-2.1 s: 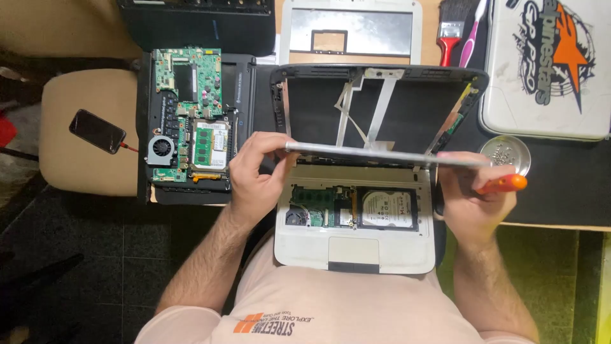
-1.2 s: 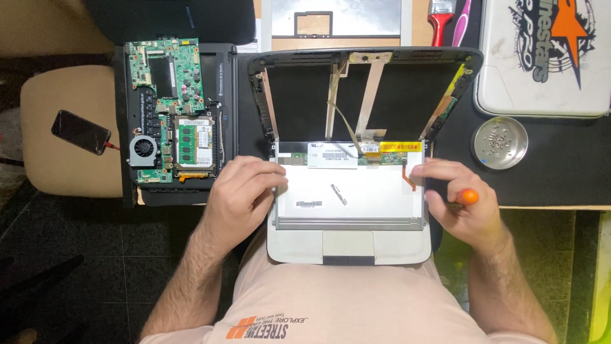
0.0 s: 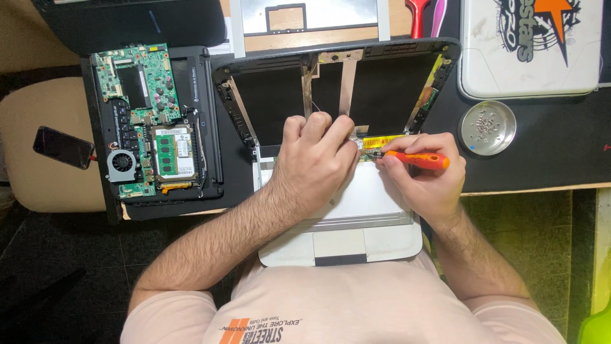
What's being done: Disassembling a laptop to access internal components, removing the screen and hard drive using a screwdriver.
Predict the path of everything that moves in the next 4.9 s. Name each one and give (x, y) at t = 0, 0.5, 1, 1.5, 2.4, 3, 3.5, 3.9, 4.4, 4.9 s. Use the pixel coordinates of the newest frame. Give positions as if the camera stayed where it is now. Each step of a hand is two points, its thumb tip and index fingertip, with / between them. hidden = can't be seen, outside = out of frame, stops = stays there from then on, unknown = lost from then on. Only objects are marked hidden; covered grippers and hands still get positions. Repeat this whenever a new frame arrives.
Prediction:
silver-framed LCD screen panel: (349, 191) (350, 190) (350, 190) (349, 190) (332, 185) (383, 182) (582, 72) (588, 23) (571, 22) (575, 28)
orange-red screwdriver: (418, 160) (410, 164) (419, 162) (417, 164) (445, 168) (535, 197) outside outside outside (488, 157)
left hand: (356, 147)/(344, 149) (357, 146)/(346, 148) (357, 146)/(346, 148) (356, 146)/(346, 146) (265, 186)/(271, 176) (283, 191)/(289, 177) (225, 151)/(211, 131) (248, 146)/(239, 113) (248, 144)/(254, 144) (238, 132)/(256, 132)
right hand: (384, 158)/(409, 152) (380, 158)/(402, 155) (385, 158)/(408, 155) (383, 159)/(406, 154) (417, 175)/(440, 174) (464, 197)/(507, 201) outside (593, 86)/outside (563, 78)/outside (447, 166)/(457, 158)

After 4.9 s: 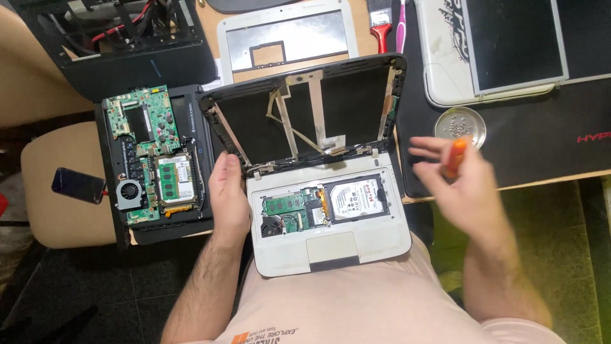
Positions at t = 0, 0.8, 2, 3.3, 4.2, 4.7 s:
orange-red screwdriver: (455, 159) (379, 164) (436, 168) (397, 141) (394, 145) (390, 141)
white laptop with black lid: (320, 168) (315, 148) (313, 143) (310, 138) stops
left hand: (233, 158)/(249, 157) (272, 151)/(270, 136) (260, 186)/(257, 162) (267, 175)/(263, 160) stops
right hand: (422, 171)/(429, 162) (361, 147)/(375, 157) (402, 177)/(417, 170) (381, 142)/(399, 119) (405, 138)/(401, 120) (407, 132)/(396, 127)

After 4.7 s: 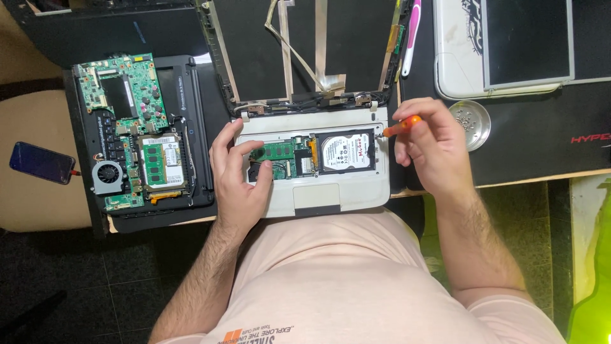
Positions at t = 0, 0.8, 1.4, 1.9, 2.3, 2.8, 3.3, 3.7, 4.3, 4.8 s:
right hand: (420, 118)/(406, 112) (405, 124)/(401, 98) (406, 125)/(400, 103) (411, 131)/(394, 103) (410, 132)/(402, 111) (400, 127)/(404, 108) (404, 128)/(407, 111) (401, 131)/(401, 114) (407, 129)/(395, 119) (420, 125)/(407, 101)

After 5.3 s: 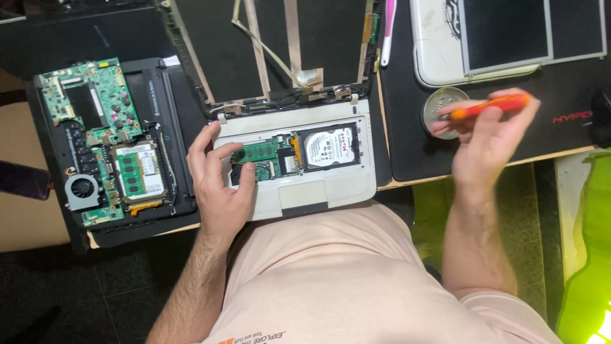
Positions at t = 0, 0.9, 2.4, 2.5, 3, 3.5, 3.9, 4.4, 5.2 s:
orange-red screwdriver: (487, 107) (526, 110) (382, 158) (385, 162) (387, 160) (387, 151) (385, 153) (390, 141) (531, 107)
right hand: (495, 102)/(497, 99) (504, 106)/(509, 103) (390, 163)/(378, 144) (395, 169)/(394, 139) (392, 166)/(394, 153) (406, 150)/(389, 134) (392, 156)/(390, 140) (408, 142)/(384, 122) (501, 102)/(506, 104)

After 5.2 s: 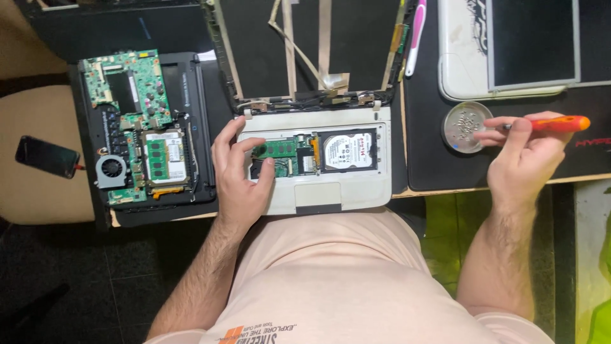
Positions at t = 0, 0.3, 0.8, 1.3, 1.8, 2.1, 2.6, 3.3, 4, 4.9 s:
orange-red screwdriver: (552, 124) (485, 122) (342, 124) (343, 125) (347, 123) (345, 126) (326, 130) (327, 123) (328, 123) (335, 120)
left hand: (269, 161)/(264, 142) (279, 164)/(271, 143) (311, 169)/(309, 153) (312, 171)/(309, 154) (312, 171)/(310, 154) (313, 171)/(310, 153) (312, 172)/(308, 150) (312, 171)/(308, 149) (324, 181)/(316, 158) (335, 191)/(325, 167)
right hand: (522, 118)/(526, 120) (449, 126)/(480, 105) (326, 137)/(337, 101) (328, 135)/(338, 108) (331, 132)/(344, 98) (330, 136)/(342, 102) (335, 128)/(316, 109) (340, 112)/(317, 112) (342, 114)/(322, 104) (324, 125)/(325, 111)

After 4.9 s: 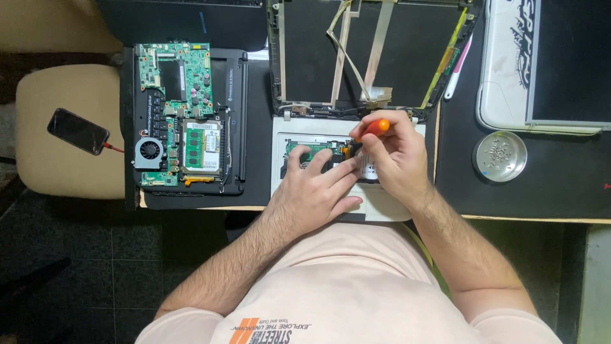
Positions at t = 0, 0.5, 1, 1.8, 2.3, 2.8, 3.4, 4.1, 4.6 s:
orange-red screwdriver: (373, 130) (444, 146) (571, 152) (410, 165) (422, 166) (437, 181) (415, 175) (392, 230) (559, 199)
hard drive with white label in black caddy: (374, 166) (374, 166) (374, 166) (374, 166) (377, 165) (378, 181) (345, 181) (378, 204) (549, 188)
left hand: (363, 199)/(353, 175) (360, 200)/(356, 174) (338, 180)/(344, 165) (335, 174)/(340, 161) (336, 174)/(339, 161) (376, 224)/(364, 160) (343, 200)/(344, 163) (387, 218)/(397, 185) (377, 211)/(386, 173)
right hand: (363, 134)/(364, 120) (460, 150)/(449, 129) (542, 143)/(549, 144) (395, 169)/(410, 165) (391, 166)/(409, 172) (400, 168)/(419, 189) (386, 166)/(401, 181) (373, 208)/(399, 213) (542, 213)/(560, 199)

